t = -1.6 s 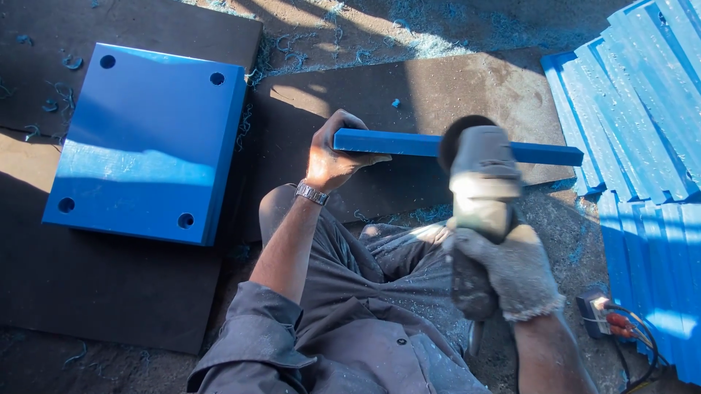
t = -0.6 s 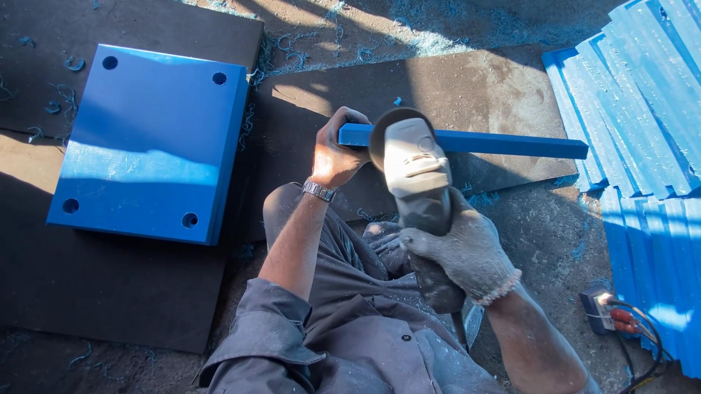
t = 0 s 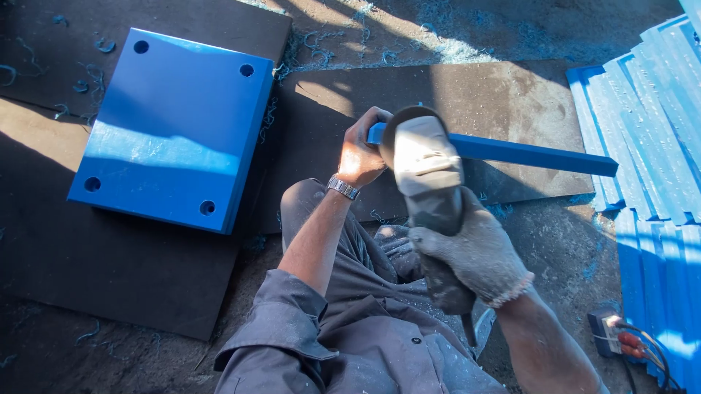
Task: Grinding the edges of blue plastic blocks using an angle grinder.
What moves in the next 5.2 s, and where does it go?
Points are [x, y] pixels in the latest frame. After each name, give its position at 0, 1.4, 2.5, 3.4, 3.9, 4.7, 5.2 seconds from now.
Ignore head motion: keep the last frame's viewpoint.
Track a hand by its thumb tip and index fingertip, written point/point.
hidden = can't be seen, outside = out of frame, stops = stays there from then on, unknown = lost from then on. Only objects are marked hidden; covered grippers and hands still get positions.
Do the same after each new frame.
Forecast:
blue plastic block with corner holes: [491, 151] [476, 161] [480, 149] [457, 103] [487, 129] [443, 144] [427, 163]
angle grinder: [432, 199] [626, 256] [640, 290] [584, 266] [604, 261] [578, 235] [605, 223]
left hand: [411, 152]/[394, 125] [405, 163]/[390, 133] [419, 144]/[377, 106] [563, 103]/[571, 79] [403, 111]/[402, 86] [353, 154]/[346, 127] [340, 165]/[334, 143]
right hand: [416, 237]/[436, 202] [618, 262]/[590, 248] [643, 293]/[613, 275] [563, 323]/[546, 300] [566, 340]/[549, 311] [566, 250]/[555, 234] [579, 229]/[591, 217]

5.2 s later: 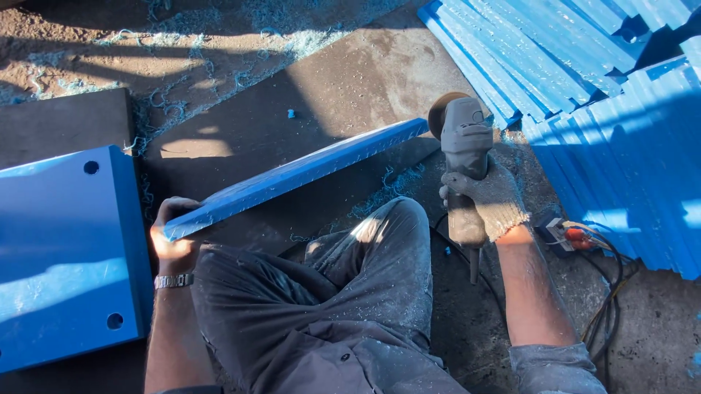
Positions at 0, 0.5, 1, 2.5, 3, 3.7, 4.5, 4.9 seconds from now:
angle grinder: [466, 162] [456, 164] [443, 170] [446, 181] [420, 189] [384, 204] [369, 209] [482, 175]
left hand: [211, 223]/[194, 206] [200, 232]/[191, 205] [202, 233]/[192, 205] [219, 216]/[207, 206] [218, 215]/[206, 203] [224, 217]/[209, 204] [224, 220]/[207, 206] [220, 223]/[207, 201]
right hand: [445, 180]/[455, 159] [437, 181]/[443, 166] [424, 189]/[433, 172] [436, 200]/[438, 190] [410, 212]/[418, 194] [379, 231]/[386, 199] [363, 238]/[369, 211] [458, 188]/[458, 181]

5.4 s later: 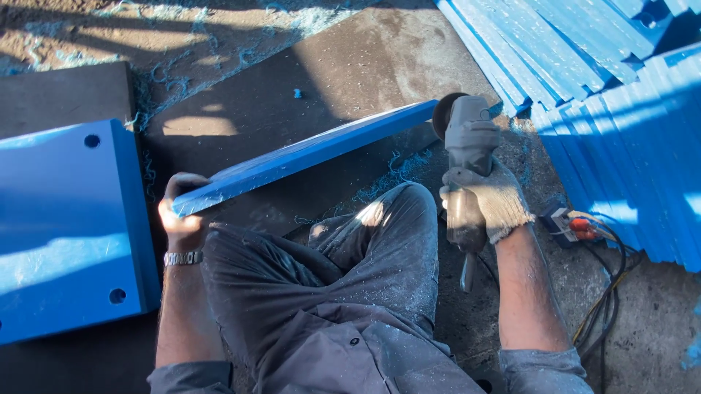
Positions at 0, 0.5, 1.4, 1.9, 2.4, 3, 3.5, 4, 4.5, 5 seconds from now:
angle grinder: [469, 166] [320, 212] [259, 232] [275, 226] [305, 220] [272, 227] [283, 230] [227, 274] [350, 221] [357, 219]
left hand: [207, 214]/[202, 182] [228, 204]/[207, 183] [234, 194]/[210, 180] [233, 198]/[207, 185] [239, 199]/[208, 184] [221, 206]/[212, 183] [227, 205]/[214, 183] [226, 196]/[213, 189] [236, 200]/[213, 189] [222, 202]/[208, 188]
right hand: [450, 179]/[453, 173] [314, 245]/[321, 205] [259, 267]/[272, 227] [274, 264]/[279, 225] [296, 253]/[300, 218] [262, 265]/[275, 220] [268, 270]/[286, 230] [215, 299]/[231, 272] [337, 228]/[345, 215] [344, 233]/[349, 209]

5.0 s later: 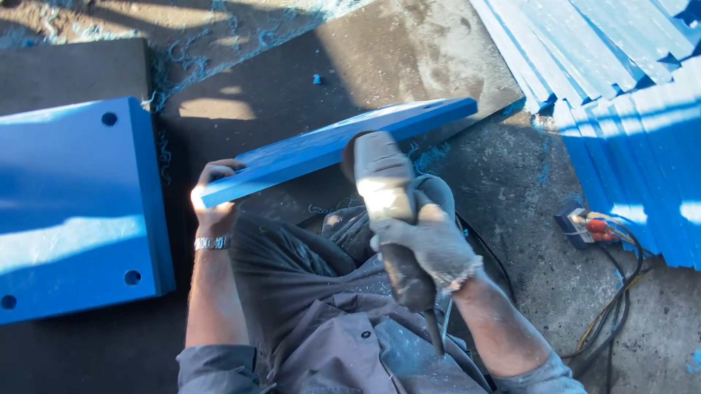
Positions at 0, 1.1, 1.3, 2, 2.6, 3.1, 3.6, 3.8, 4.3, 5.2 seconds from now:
blue plastic block with corner holes: [334, 146] [333, 137] [337, 137] [328, 135] [327, 135] [322, 118] [366, 49] [347, 97] [327, 146] [333, 140]
angle grinder: [391, 213] [481, 158] [438, 168] [516, 140] [493, 195] [541, 201] [559, 197] [540, 202] [499, 202] [304, 217]
left hand: [250, 192]/[236, 178] [250, 174]/[234, 169] [248, 177]/[234, 168] [242, 171]/[226, 164] [376, 132]/[386, 96] [429, 74]/[426, 53] [299, 47]/[275, 7] [259, 130]/[242, 103] [250, 190]/[234, 162] [255, 177]/[229, 152]
right hand: [378, 227]/[381, 204] [468, 180]/[470, 161] [425, 201]/[430, 170] [501, 157]/[497, 145] [491, 198]/[478, 195] [545, 209]/[516, 197] [555, 216]/[528, 197] [539, 230]/[512, 202] [486, 229]/[481, 190] [293, 267]/[308, 216]

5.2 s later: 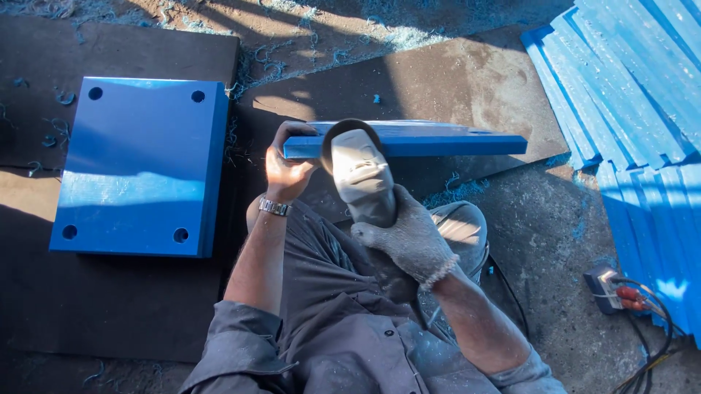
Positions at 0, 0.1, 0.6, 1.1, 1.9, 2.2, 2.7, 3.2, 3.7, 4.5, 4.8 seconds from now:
blue plastic block with corner holes: [403, 139] [404, 140] [403, 136] [411, 140] [399, 144] [394, 153] stops
angle grinder: [370, 195] [385, 203] [415, 205] [368, 209] [418, 234] [531, 260] [386, 277] [355, 273] [452, 264] [523, 259] [584, 257]
left hand: [328, 157]/[312, 132] [329, 159]/[311, 132] [330, 160]/[307, 129] [325, 155]/[306, 129] [334, 167]/[313, 142] [340, 181]/[315, 157] [349, 207]/[319, 179] [350, 214]/[319, 182] [350, 209]/[319, 183] [350, 204]/[325, 183] [336, 195]/[312, 180]
right hand: [354, 235]/[372, 196] [371, 235]/[385, 203] [394, 233]/[406, 208] [343, 235]/[363, 205] [415, 229]/[408, 225] [529, 258]/[516, 244] [379, 288]/[379, 272] [341, 285]/[352, 265] [444, 266]/[442, 256] [518, 256]/[506, 254] [590, 256]/[571, 246]

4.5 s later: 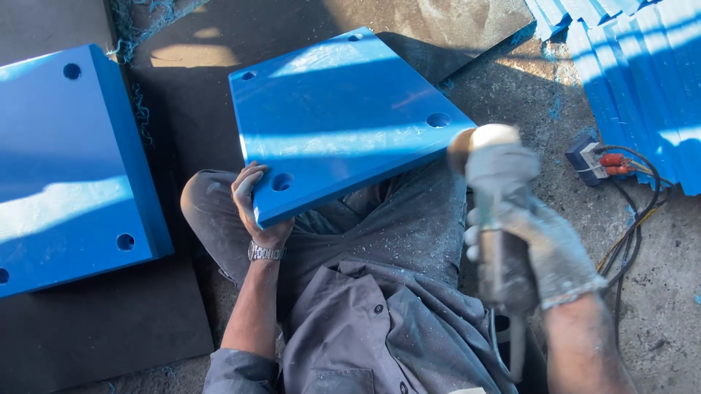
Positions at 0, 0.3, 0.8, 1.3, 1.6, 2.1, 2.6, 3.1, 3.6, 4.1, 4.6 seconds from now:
blue plastic block with corner holes: [334, 120] [331, 117] [280, 82] [271, 92] [269, 91] [315, 117] [337, 140] stops
angle grinder: [499, 213] [564, 188] [514, 181] [500, 181] [487, 184] [478, 165] [441, 159] [458, 164] [519, 170] [541, 172] [544, 171]
left hand: [297, 189]/[258, 174] [277, 183]/[241, 176] [179, 145]/[180, 133] [172, 150]/[129, 140] [195, 131]/[135, 139] [268, 186]/[224, 194] [272, 219]/[261, 214] [299, 143]/[275, 129] [497, 250]/[508, 239] [510, 243]/[528, 218] [530, 240]/[512, 190]
right hand: [494, 215]/[480, 208] [570, 189]/[548, 176] [523, 182]/[504, 172] [505, 187]/[486, 179] [494, 188]/[476, 180] [480, 172]/[461, 158] [444, 166]/[430, 144] [459, 173]/[447, 149] [520, 169]/[502, 163] [542, 167]/[518, 162] [547, 163]/[520, 161]

